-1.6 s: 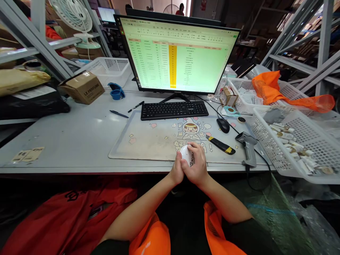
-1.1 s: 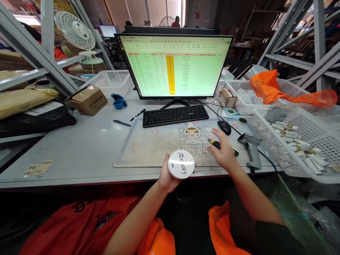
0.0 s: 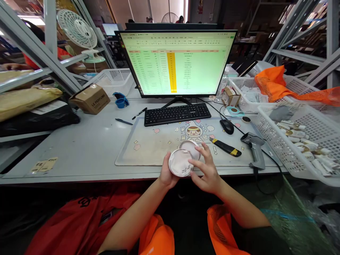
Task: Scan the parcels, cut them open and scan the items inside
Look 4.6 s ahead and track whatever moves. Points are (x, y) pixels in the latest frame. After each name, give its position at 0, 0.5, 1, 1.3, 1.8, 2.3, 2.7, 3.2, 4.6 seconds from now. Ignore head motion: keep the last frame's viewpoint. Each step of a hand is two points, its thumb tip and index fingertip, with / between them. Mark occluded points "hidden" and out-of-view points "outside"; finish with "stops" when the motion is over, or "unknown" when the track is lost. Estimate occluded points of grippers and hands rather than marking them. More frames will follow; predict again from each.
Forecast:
round white cosmetic compact: (181, 162) (182, 161) (187, 171) (190, 166) (202, 168) (208, 165) (207, 153) (184, 133) (189, 147)
left hand: (171, 150)/(186, 151) (169, 152)/(185, 150) (179, 153)/(196, 163) (186, 152)/(198, 149) (207, 184)/(207, 163) (212, 178)/(205, 149) (212, 160)/(208, 141) (186, 134)/(181, 129) (191, 147)/(190, 139)
right hand: (191, 170)/(188, 159) (195, 167)/(194, 155) (208, 170)/(197, 145) (187, 175)/(193, 152) (204, 155)/(187, 151) unknown

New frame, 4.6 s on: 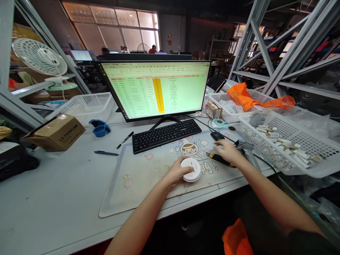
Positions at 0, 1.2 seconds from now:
round white cosmetic compact: (191, 169) (178, 195)
left hand: (194, 169)/(190, 159) (183, 190)/(171, 178)
right hand: (216, 145)/(215, 143) (184, 139)/(183, 134)

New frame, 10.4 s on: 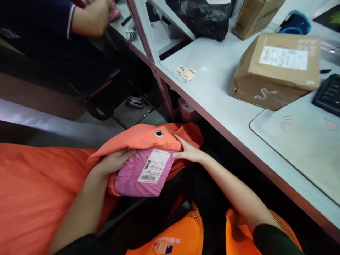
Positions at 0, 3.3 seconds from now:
red-orange parcel sack: (146, 140) (179, 159)
pink plastic-wrapped parcel: (143, 172) (194, 52)
left hand: (136, 151)/(136, 151) (171, 127)/(166, 135)
right hand: (167, 157)/(172, 134) (210, 169)/(205, 164)

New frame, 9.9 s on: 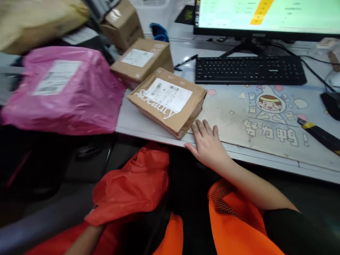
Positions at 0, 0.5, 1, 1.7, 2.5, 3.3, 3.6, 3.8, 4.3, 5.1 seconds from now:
cardboard box with white beauty lettering: (168, 101) (168, 101) (168, 101) (168, 101) (166, 103) (241, 100) (251, 101) (232, 102) (174, 112) (216, 110)
right hand: (185, 143)/(192, 125) (194, 147)/(193, 131) (195, 147)/(193, 132) (201, 147)/(195, 137) outside outside outside/(332, 161) unknown

